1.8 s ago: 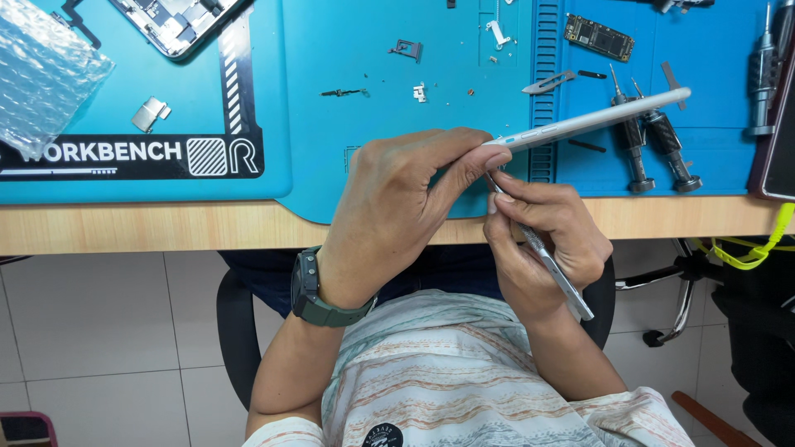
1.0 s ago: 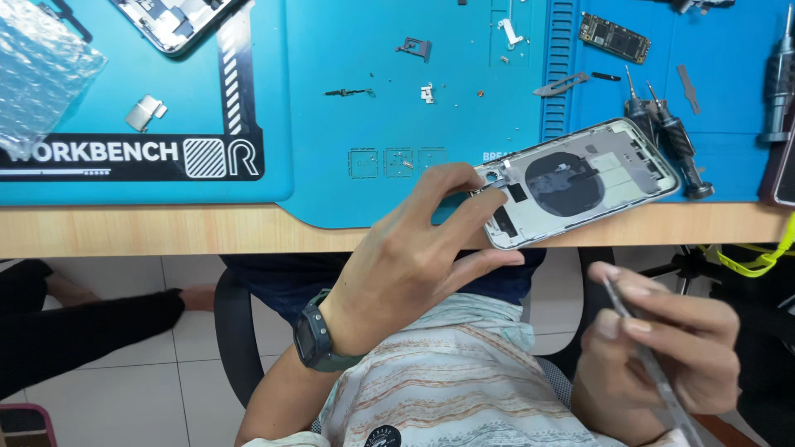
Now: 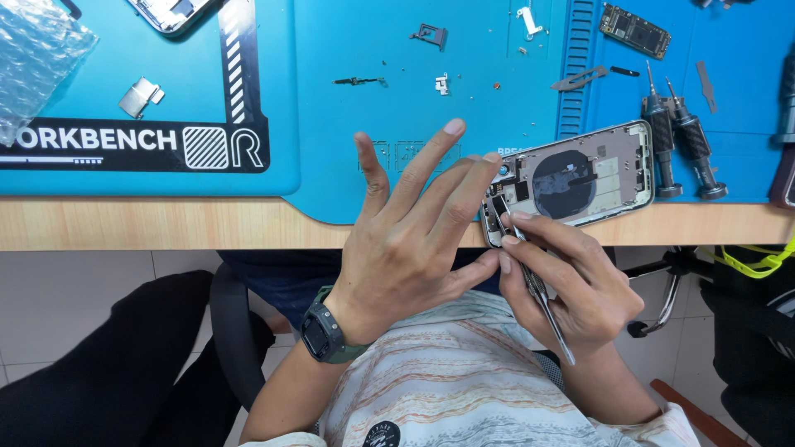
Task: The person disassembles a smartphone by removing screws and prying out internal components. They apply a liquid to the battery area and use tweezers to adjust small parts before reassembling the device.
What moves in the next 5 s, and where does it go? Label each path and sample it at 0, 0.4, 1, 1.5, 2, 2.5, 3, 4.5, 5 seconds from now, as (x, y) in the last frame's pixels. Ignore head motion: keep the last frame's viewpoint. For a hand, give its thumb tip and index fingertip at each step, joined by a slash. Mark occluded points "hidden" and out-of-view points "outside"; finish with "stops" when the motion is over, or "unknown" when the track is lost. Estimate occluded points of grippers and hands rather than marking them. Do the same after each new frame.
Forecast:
metal tweezers: (538, 288) (535, 285) (604, 276) (652, 245) (644, 208) (634, 199) (605, 203) (568, 182) (569, 180)
left hand: (518, 250)/(496, 171) (513, 237)/(493, 171) (521, 247)/(496, 170) (490, 182)/(528, 154) (498, 155)/(521, 149) (507, 171)/(515, 173) (490, 217)/(487, 221) (505, 270)/(506, 196) (506, 259)/(511, 176)
right hand: (509, 254)/(507, 247) (509, 251)/(506, 243) (568, 255)/(589, 249) (636, 234)/(652, 218) (651, 229)/(670, 206) (661, 221)/(676, 201) (631, 215)/(625, 204) (579, 183)/(564, 181) (576, 181)/(562, 173)

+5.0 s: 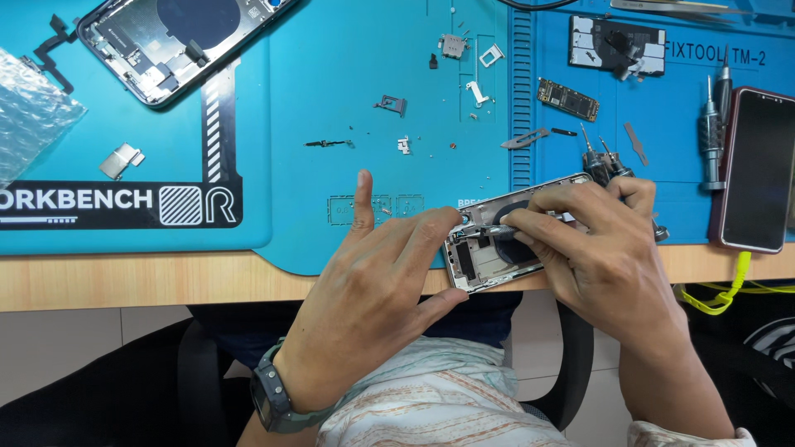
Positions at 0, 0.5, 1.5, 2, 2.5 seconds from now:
metal tweezers: (519, 230) (514, 229) (664, 180) (634, 178) (587, 175)
left hand: (467, 306)/(461, 228) (467, 305)/(459, 227) (443, 247)/(415, 225) (430, 241)/(391, 207) (432, 262)/(391, 206)
right hand: (525, 230)/(512, 224) (520, 235)/(513, 223) (693, 168)/(720, 138) unknown

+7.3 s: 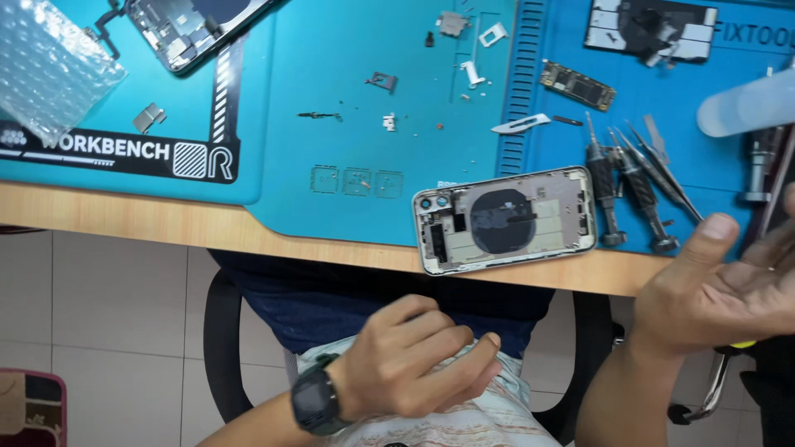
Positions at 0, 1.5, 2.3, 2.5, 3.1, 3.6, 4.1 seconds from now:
white phone rear housing: (504, 221) outside (429, 2) (427, 3) outside outside (400, 3)
scalpel blade: (520, 124) (520, 124) (520, 124) (520, 124) (520, 124) (508, 130) (456, 154)
left hand: (503, 360)/(500, 342) outside outside outside outside outside outside
right hand: (736, 226)/outside (530, 54)/(533, 16) (491, 100)/(511, 41) (499, 93)/(518, 42) (614, 73)/(619, 38) (530, 134)/(538, 123) (485, 199)/(475, 168)

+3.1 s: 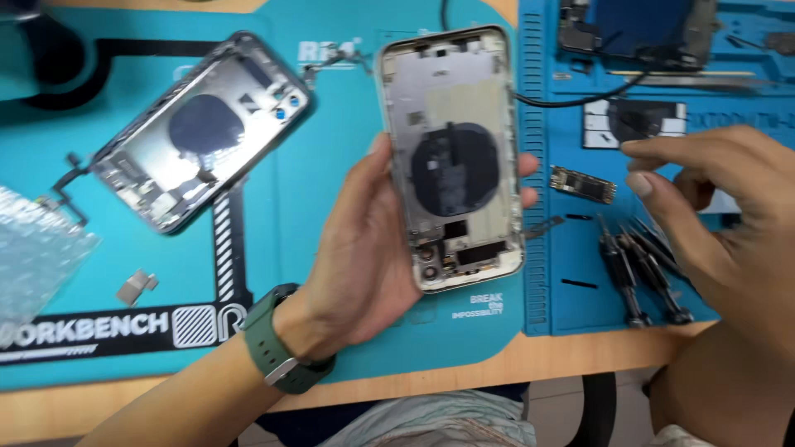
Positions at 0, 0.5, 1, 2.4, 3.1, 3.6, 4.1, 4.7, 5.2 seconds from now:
white phone rear housing: (452, 160) (433, 156) (445, 165) (426, 168) (420, 174) (420, 177) (420, 167) (430, 174) (432, 182)
scalpel blade: (543, 227) (535, 237) (507, 288) (464, 293) (460, 290) (462, 285) (499, 306) (468, 299) (470, 296)
left hand: (396, 146)/(504, 132) (370, 141)/(486, 124) (381, 147)/(498, 139) (360, 158)/(478, 140) (353, 162)/(459, 140) (356, 164)/(455, 142) (351, 162)/(471, 133) (360, 163)/(480, 143) (365, 165)/(475, 147)
right hand: (640, 194)/(636, 159) (556, 238)/(564, 230) (542, 328)/(535, 307) (484, 343)/(472, 319) (480, 335)/(468, 314) (479, 324)/(470, 314) (520, 348)/(509, 329) (500, 352)/(476, 329) (510, 373)/(481, 327)

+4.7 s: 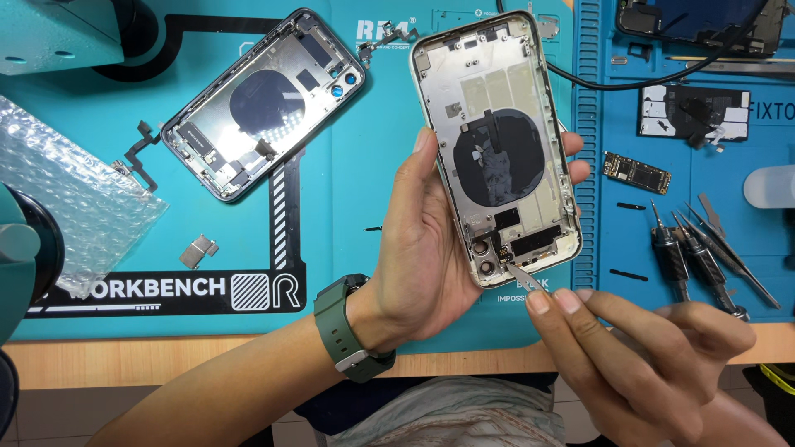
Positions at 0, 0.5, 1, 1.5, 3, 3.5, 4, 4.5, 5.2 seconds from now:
white phone rear housing: (496, 150) (494, 159) (491, 163) (490, 166) (499, 164) (506, 173) (509, 169) (511, 173) (504, 144)
scalpel blade: (525, 279) (523, 278) (521, 275) (519, 275) (524, 276) (529, 276) (530, 279) (529, 283) (598, 246)
left hand: (430, 135)/(548, 120) (432, 138)/(540, 126) (430, 141)/(533, 129) (428, 143)/(526, 129) (437, 137)/(539, 124) (446, 140)/(549, 133) (452, 140)/(562, 140) (452, 139)/(560, 141) (442, 132)/(550, 106)
right hand: (558, 333)/(532, 310) (564, 356)/(534, 309) (559, 334)/(534, 304) (538, 326)/(525, 305) (567, 358)/(530, 307) (574, 344)/(545, 307) (564, 327)/(542, 306) (563, 340)/(536, 310) (613, 273)/(613, 251)

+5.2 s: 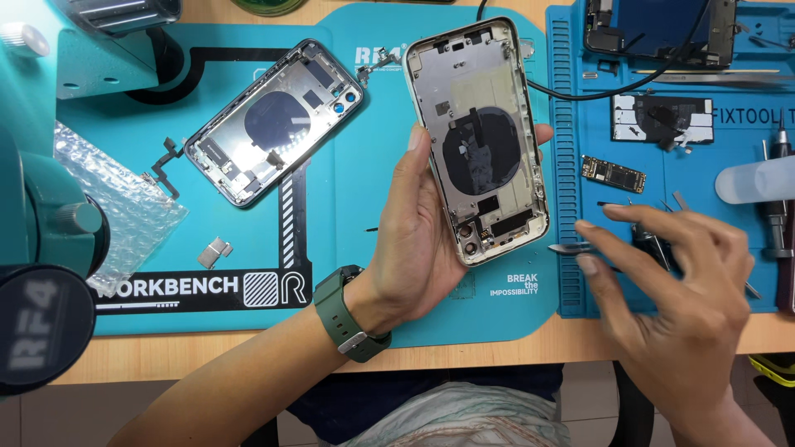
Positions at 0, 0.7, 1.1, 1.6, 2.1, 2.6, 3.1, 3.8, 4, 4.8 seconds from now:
white phone rear housing: (478, 143) (491, 156) (490, 158) (485, 155) (484, 152) (477, 147) (452, 124) (375, 59) (347, 49) (494, 145)
small black flex cable: (486, 232) (492, 246) (492, 251) (489, 250) (488, 246) (613, 191) (549, 170) (480, 94) (450, 105) hidden
left hand: (423, 133)/(517, 109) (437, 156)/(527, 127) (441, 153)/(531, 128) (439, 150)/(525, 127) (437, 156)/(501, 120) (418, 130)/(535, 123) (384, 108)/(512, 97) (307, 74)/(420, 23) (282, 66)/(398, 10) (446, 120)/(510, 101)
right hand: (589, 260)/(587, 240) (502, 253)/(498, 235) (501, 254)/(504, 254) (492, 260)/(499, 240) (501, 255)/(533, 236) (614, 198)/(638, 179) (557, 190)/(553, 168) (490, 106)/(489, 103) (458, 110)/(455, 112) (707, 332)/(713, 324)

